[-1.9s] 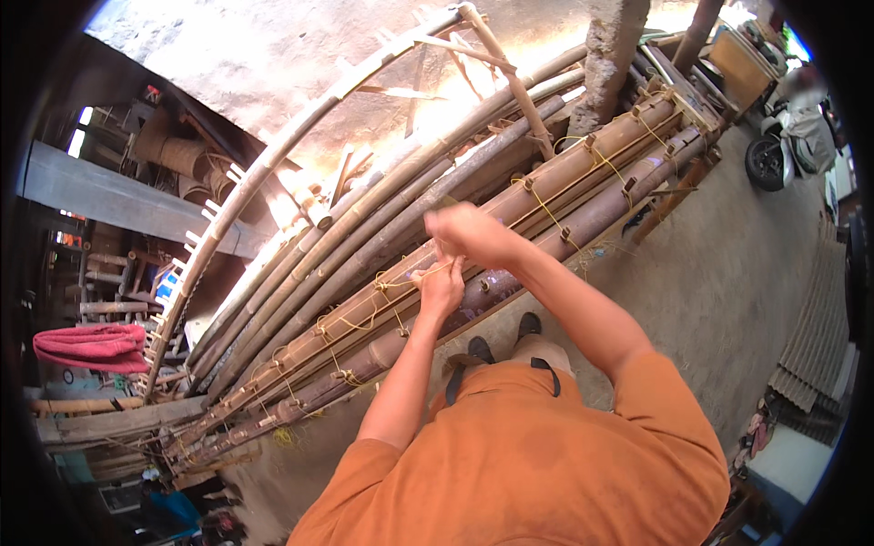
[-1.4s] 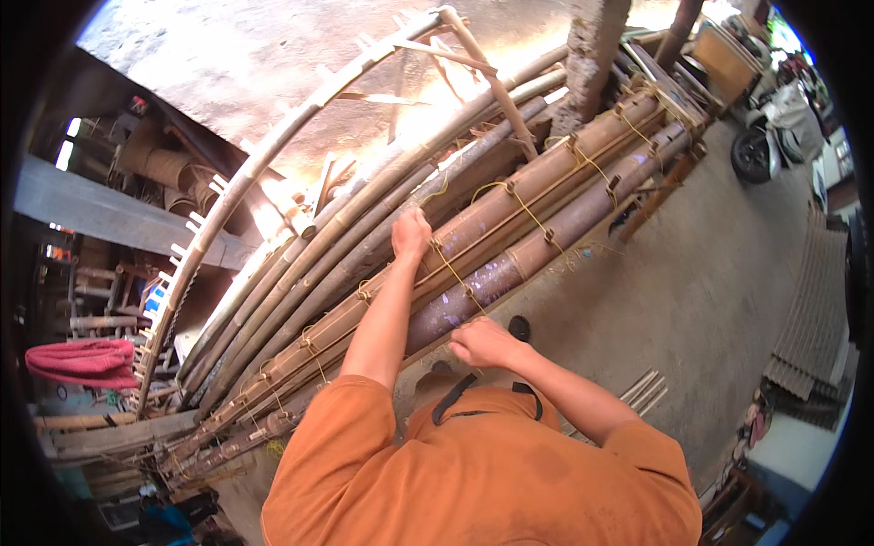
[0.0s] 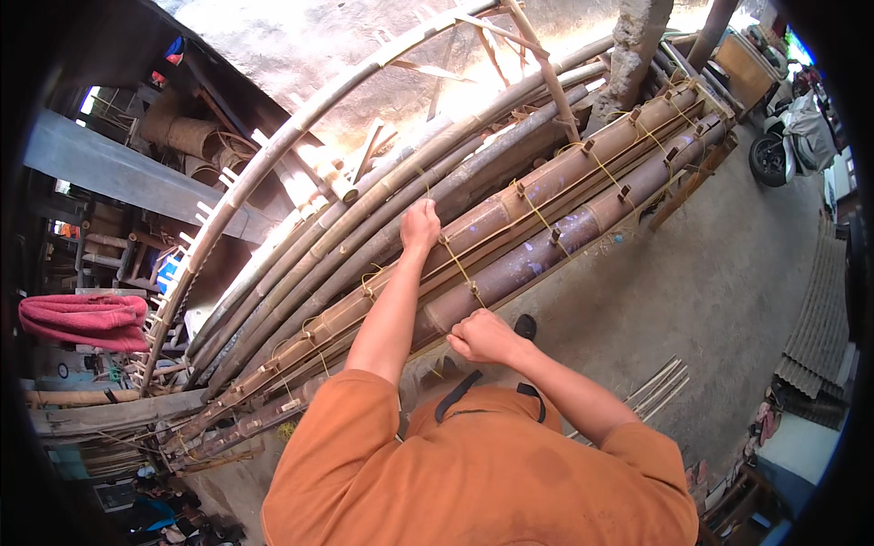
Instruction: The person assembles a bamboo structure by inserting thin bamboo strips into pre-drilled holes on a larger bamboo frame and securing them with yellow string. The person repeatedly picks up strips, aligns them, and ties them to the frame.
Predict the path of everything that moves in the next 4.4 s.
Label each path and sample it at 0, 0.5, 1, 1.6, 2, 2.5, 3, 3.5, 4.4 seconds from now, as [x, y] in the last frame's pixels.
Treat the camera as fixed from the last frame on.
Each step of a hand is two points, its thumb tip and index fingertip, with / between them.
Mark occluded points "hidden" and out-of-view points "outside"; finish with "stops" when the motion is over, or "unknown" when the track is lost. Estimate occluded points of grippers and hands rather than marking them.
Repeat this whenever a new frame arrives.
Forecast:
thin bamboo strip: [426, 277] [385, 303] [386, 305] [395, 298] [390, 293] [393, 303] [386, 307] [387, 304] [399, 296]
yellow string: hidden [365, 299] [383, 329] [388, 320] [380, 319] stops
yellow string: [322, 360] [322, 360] [322, 360] [322, 360] [299, 353] [324, 366] [321, 356] stops
yellow string: [285, 386] [285, 386] [285, 386] [285, 386] [285, 386] [285, 386] [272, 379] [258, 371] [283, 379]
left hand: [433, 198]/[428, 201] [393, 311]/[385, 299] [382, 303]/[386, 303] [335, 269]/[335, 263] [338, 346]/[334, 332] [328, 341]/[332, 337] [295, 305]/[298, 308] [294, 369]/[293, 362] [283, 313]/[289, 312]
right hand: [451, 345]/[464, 346] [375, 320]/[372, 330] [368, 371]/[390, 373] [362, 410]/[360, 404] [271, 359]/[279, 364] [333, 411]/[350, 413] [324, 418]/[329, 413] [233, 383]/[249, 383] [305, 431]/[318, 432]

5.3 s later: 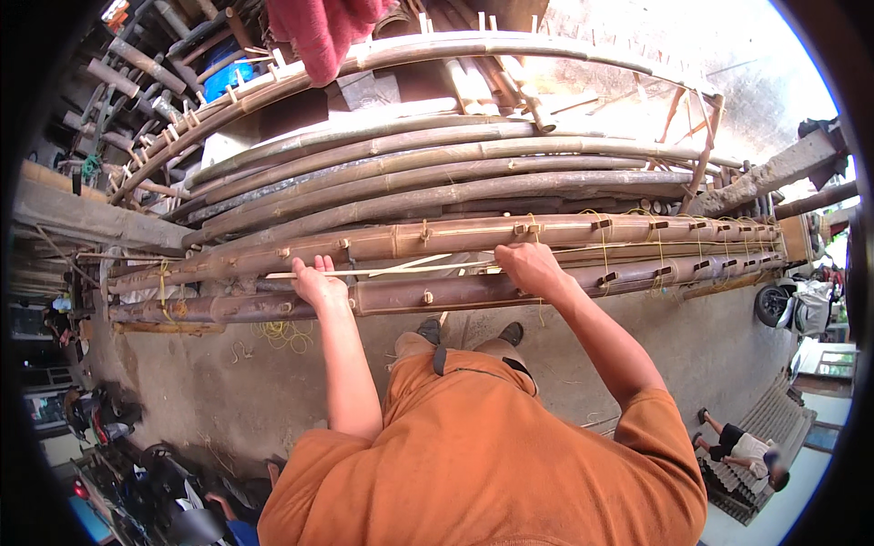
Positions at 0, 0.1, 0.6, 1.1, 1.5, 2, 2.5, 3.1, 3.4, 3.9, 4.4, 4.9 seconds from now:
thin bamboo strip: [574, 248] [577, 249] [579, 252] [590, 256] [574, 255] [580, 256] [584, 252] stops
left hand: [292, 258]/[293, 265] [290, 249]/[285, 250] [557, 130]/[541, 112] [644, 149]/[643, 150] [293, 206]/[300, 199] [440, 314]/[437, 295] [462, 197]/[470, 187] [258, 258]/[285, 253] [298, 148]/[327, 160] [262, 228]/[276, 222] [281, 239]/[244, 250] [290, 247]/[259, 254]
right hand: [507, 263]/[505, 260] [510, 268]/[506, 265] [497, 271]/[501, 267] [496, 267]/[497, 263] [500, 272]/[503, 273] [497, 268]/[500, 268] stops

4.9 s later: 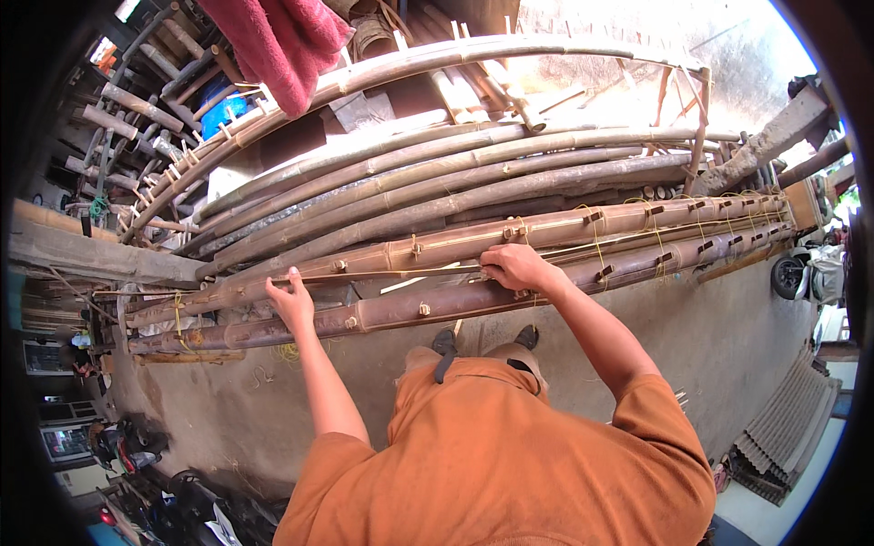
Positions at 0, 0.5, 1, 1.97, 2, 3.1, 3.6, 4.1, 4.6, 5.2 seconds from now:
thin bamboo strip: [584, 247] [584, 248] [583, 244] [647, 231] [647, 231] [647, 231] [647, 231] [647, 231] [647, 231] hidden
yellow string: [523, 232] [523, 232] [523, 232] [529, 252] [522, 253] [516, 248] [521, 279] [506, 249] [517, 252] hidden
left hand: [294, 271]/[267, 279] [313, 283]/[295, 287] [334, 289]/[330, 301] [515, 273]/[508, 271] [512, 272]/[507, 269] [514, 266]/[510, 262] [507, 273]/[507, 266] [513, 268]/[508, 266] [515, 260]/[510, 255] [552, 426]/[551, 420]
right hand: [489, 273]/[490, 267] [490, 272]/[491, 267] [486, 268]/[486, 264] [554, 262]/[549, 278] [557, 244]/[550, 262] [521, 230]/[520, 227] [505, 172]/[514, 211] [471, 178]/[483, 191] [604, 342]/[609, 334] [576, 487]/[574, 484]

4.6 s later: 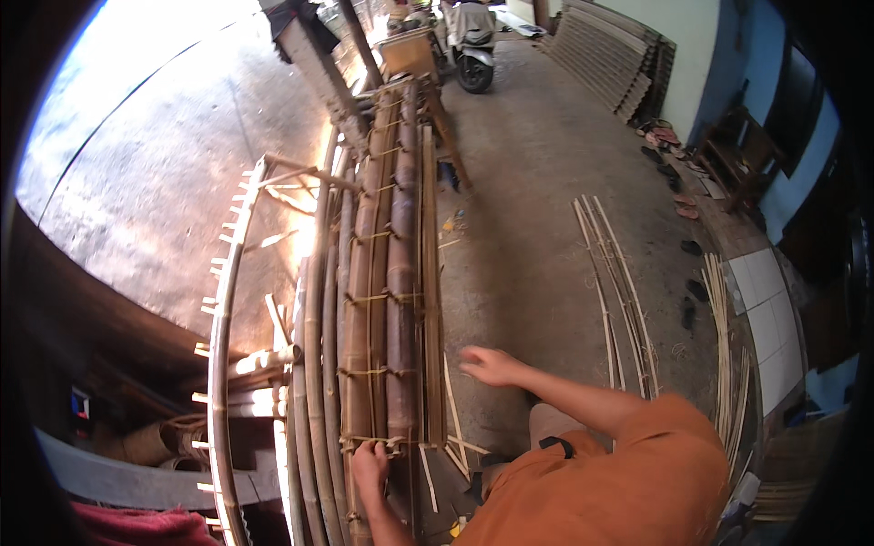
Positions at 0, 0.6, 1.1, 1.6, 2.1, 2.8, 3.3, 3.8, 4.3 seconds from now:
long pale bamboo strip: [610, 348] [610, 348] [610, 348] [610, 348] [610, 348] [610, 348] [610, 348] [610, 348] [584, 259]
long brown bamboo strip: hidden hidden hidden hidden hidden [634, 255] [634, 255] [634, 255] [596, 228]
left hand: [377, 444]/[375, 444] [564, 399]/[559, 397] [580, 352]/[576, 356] [555, 276]/[552, 281] [544, 204]/[541, 209] [557, 137]/[554, 139] [548, 93]/[545, 92] [553, 100]/[550, 99] [556, 110]/[553, 109]
right hand: [461, 372]/[460, 359] [640, 357]/[639, 357] [663, 332]/[664, 335] [617, 337]/[616, 345] [602, 234]/[602, 241] [561, 207]/[557, 211] [568, 186]/[566, 188] [574, 200]/[571, 204] [576, 210]/[573, 217]

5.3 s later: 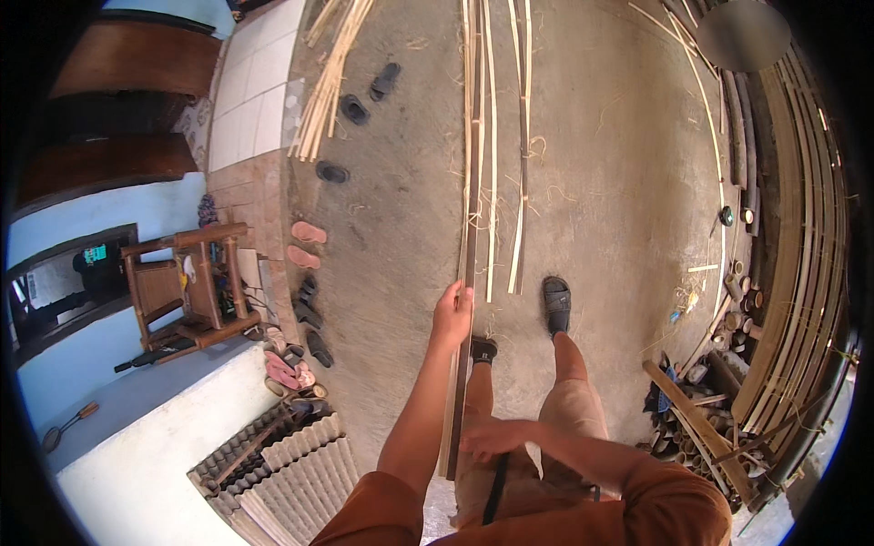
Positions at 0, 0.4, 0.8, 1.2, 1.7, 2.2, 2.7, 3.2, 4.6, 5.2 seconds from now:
long pale bamboo strip: [474, 205] [490, 209] [504, 223] [540, 230] [607, 236] [578, 321] [593, 288] [639, 137] [725, 236] hidden
long brown bamboo strip: [468, 205] [486, 213] [507, 229] [530, 225] [589, 225] [567, 298] [544, 249] [550, 118] [628, 122] [628, 122]
left hand: [472, 291]/[459, 281] [478, 428]/[465, 405] [479, 468]/[476, 447] [472, 480]/[476, 460] [488, 476]/[479, 450] [483, 476]/[478, 451] [475, 469]/[478, 460] [628, 254]/[617, 231] [470, 326]/[468, 326] unknown
right hand: [469, 439]/[467, 444] [480, 297]/[485, 293] [485, 363]/[484, 358] [483, 337]/[482, 344] [532, 355]/[537, 347] [545, 366]/[543, 359] [513, 462]/[515, 444] [593, 419]/[586, 364] [685, 422]/[687, 422] [811, 445]/[804, 442]

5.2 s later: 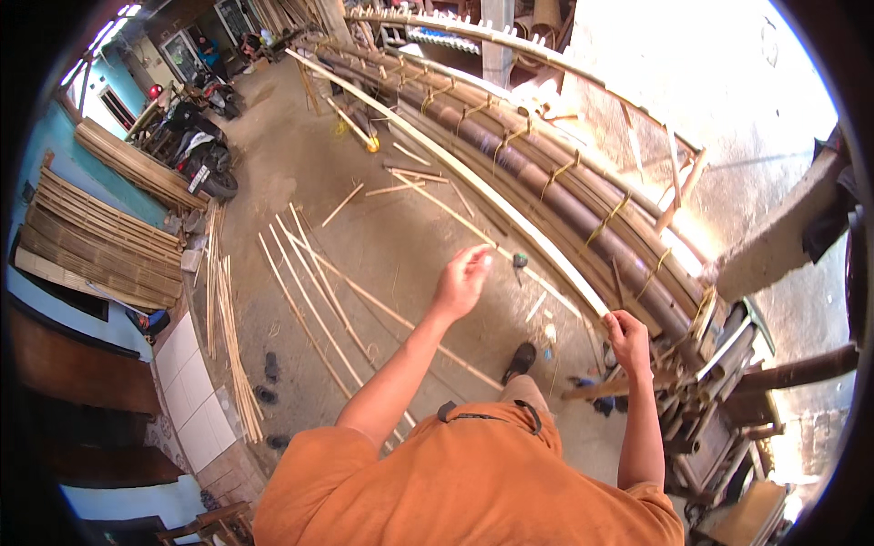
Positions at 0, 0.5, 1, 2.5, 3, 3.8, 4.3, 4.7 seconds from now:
long pale bamboo strip: [478, 184] [564, 135] [591, 179] [619, 200] [637, 229] [643, 224] [644, 224] [617, 195]
yellow string: [606, 222] [606, 222] [606, 222] [673, 257] [674, 259] [676, 262] [676, 262] hidden
yellow string: [653, 273] [653, 273] [653, 273] [653, 273] [653, 273] [724, 294] [710, 311] [712, 296]
left hand: [485, 263]/[487, 252] [626, 204]/[630, 191] [640, 239]/[639, 238] [666, 253]/[663, 257] [686, 232]/[686, 234] [685, 307]/[685, 302] [698, 304]/[692, 306] [702, 268]/[697, 266]
right hand: [610, 315]/[610, 320] [670, 245]/[671, 250] [614, 268]/[616, 266] [626, 270]/[621, 286] [621, 277]/[613, 293] [694, 262]/[689, 262] [665, 332]/[661, 347] [655, 306]/[646, 320]

